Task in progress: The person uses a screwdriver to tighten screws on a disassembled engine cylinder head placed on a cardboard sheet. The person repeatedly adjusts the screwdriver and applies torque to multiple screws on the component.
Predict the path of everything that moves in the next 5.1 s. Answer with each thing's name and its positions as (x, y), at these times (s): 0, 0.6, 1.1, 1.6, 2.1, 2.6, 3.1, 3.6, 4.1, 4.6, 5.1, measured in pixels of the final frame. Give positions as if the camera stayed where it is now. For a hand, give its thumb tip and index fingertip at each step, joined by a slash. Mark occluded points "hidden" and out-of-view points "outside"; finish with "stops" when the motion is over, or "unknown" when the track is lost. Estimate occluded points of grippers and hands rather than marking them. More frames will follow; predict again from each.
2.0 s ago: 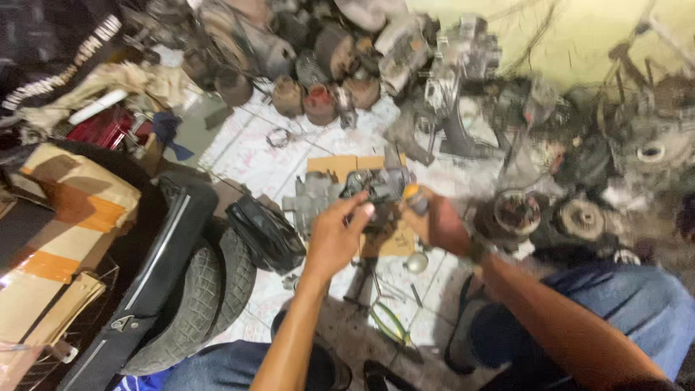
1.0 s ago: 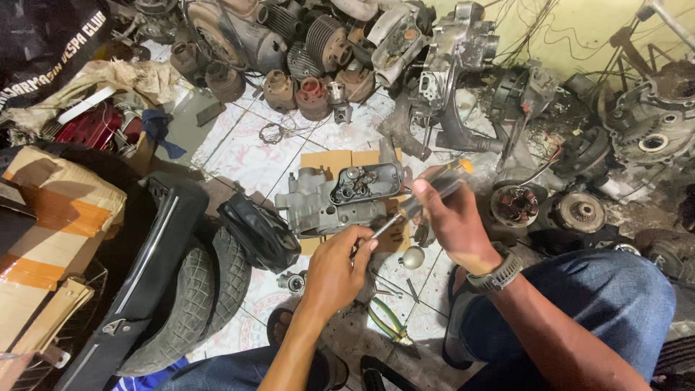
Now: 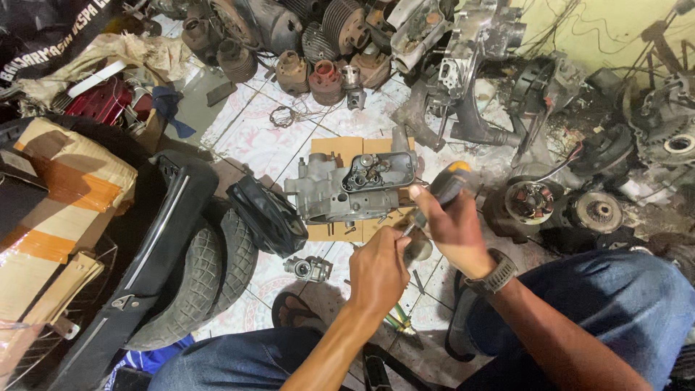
gray screwdriver with orange cap: (438, 193) (410, 128) (399, 137) (392, 144) (390, 146) (391, 144) (391, 134) (390, 136) (396, 137) (382, 139) (385, 138)
left hand: (406, 237)/(400, 246) (348, 161)/(352, 156) (344, 182)/(349, 174) (351, 184)/(357, 176) (364, 185)/(365, 172) (365, 182)/(367, 175) (372, 163)/(382, 153) (374, 167)/(380, 158) stops
right hand: (416, 191)/(420, 198) (391, 144)/(391, 138) (388, 144)/(392, 136) (380, 152)/(377, 140) (378, 158)/(364, 151) (377, 163)/(376, 141) (377, 151)/(374, 140) (375, 152)/(369, 141) (372, 158)/(377, 151) (366, 158)/(363, 156) (368, 157)/(365, 161)

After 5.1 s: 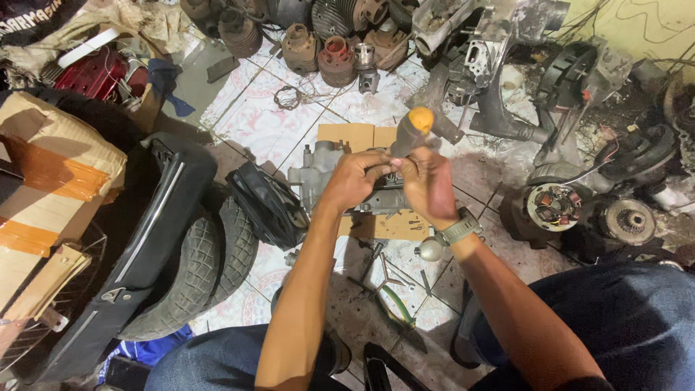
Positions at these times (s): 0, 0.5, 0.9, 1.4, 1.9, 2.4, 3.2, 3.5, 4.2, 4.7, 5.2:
left hand: (393, 163)/(398, 158) (393, 167)/(392, 161) (392, 165)/(389, 162) (393, 165)/(391, 160) (396, 163)/(395, 161) (390, 164)/(393, 161) (380, 178)/(392, 168) (378, 180)/(387, 170) stops
right hand: (388, 154)/(384, 159) (394, 153)/(393, 149) (381, 157)/(389, 144) (399, 155)/(393, 155) (395, 155)/(392, 160) (391, 152)/(386, 153) (385, 155)/(390, 148) (387, 157)/(382, 158) (390, 154)/(389, 151) (392, 158)/(393, 157) (392, 156)/(394, 155)

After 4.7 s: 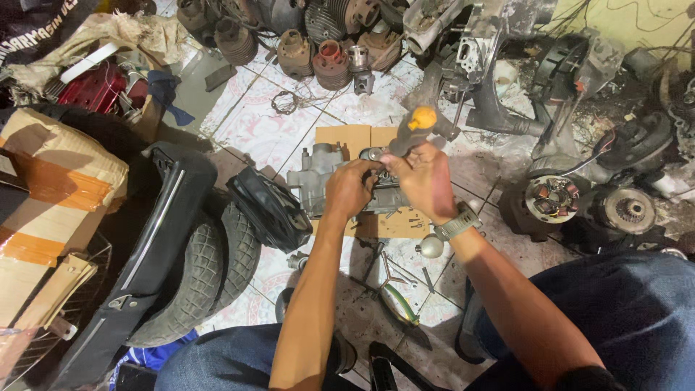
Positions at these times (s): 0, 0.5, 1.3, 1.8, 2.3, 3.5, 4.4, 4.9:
gray screwdriver with orange cap: (410, 134) (402, 137) (393, 130) (398, 121) (402, 127) (408, 127) (403, 123) (403, 125)

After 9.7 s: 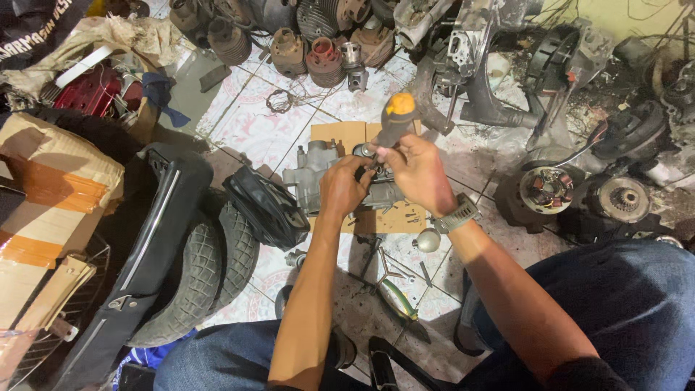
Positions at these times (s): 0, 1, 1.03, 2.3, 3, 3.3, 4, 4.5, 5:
gray screwdriver with orange cap: (395, 121) (392, 121) (392, 117) (579, 83) (588, 78) (530, 114) (420, 120) (407, 123) (405, 128)
left hand: (371, 173)/(371, 165) (371, 173)/(372, 165) (371, 173)/(372, 165) (405, 239)/(399, 238) (405, 227)/(396, 233) (401, 247)/(396, 250) (357, 173)/(365, 164) (371, 175)/(377, 163) (370, 174)/(377, 164)
right hand: (376, 150)/(373, 146) (377, 147)/(378, 140) (379, 148)/(377, 142) (518, 135)/(511, 132) (522, 125)/(520, 119) (472, 137)/(468, 115) (391, 143)/(401, 134) (374, 138)/(385, 131) (368, 145)/(384, 145)

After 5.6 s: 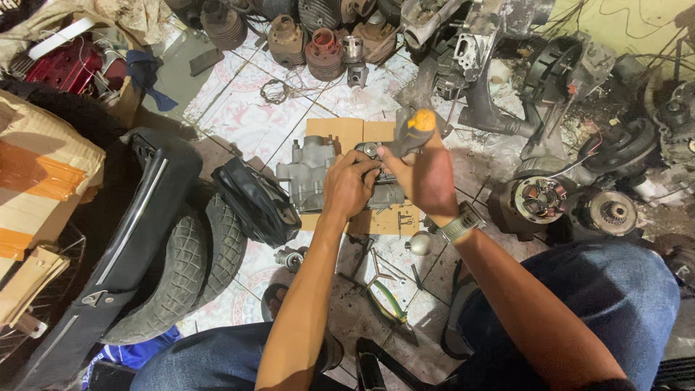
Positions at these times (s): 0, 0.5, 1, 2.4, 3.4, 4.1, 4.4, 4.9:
left hand: (376, 172)/(380, 168) (375, 173)/(380, 167) (375, 176)/(380, 167) (368, 173)/(375, 162) (416, 159)/(411, 143) (401, 153)/(395, 133) (408, 156)/(399, 136) (373, 177)/(377, 166)
right hand: (380, 145)/(402, 130) (389, 140)/(389, 152) (390, 144)/(385, 144) (381, 157)/(386, 155) (403, 159)/(391, 155) (396, 159)/(398, 138) (391, 157)/(393, 141) (383, 159)/(382, 147)

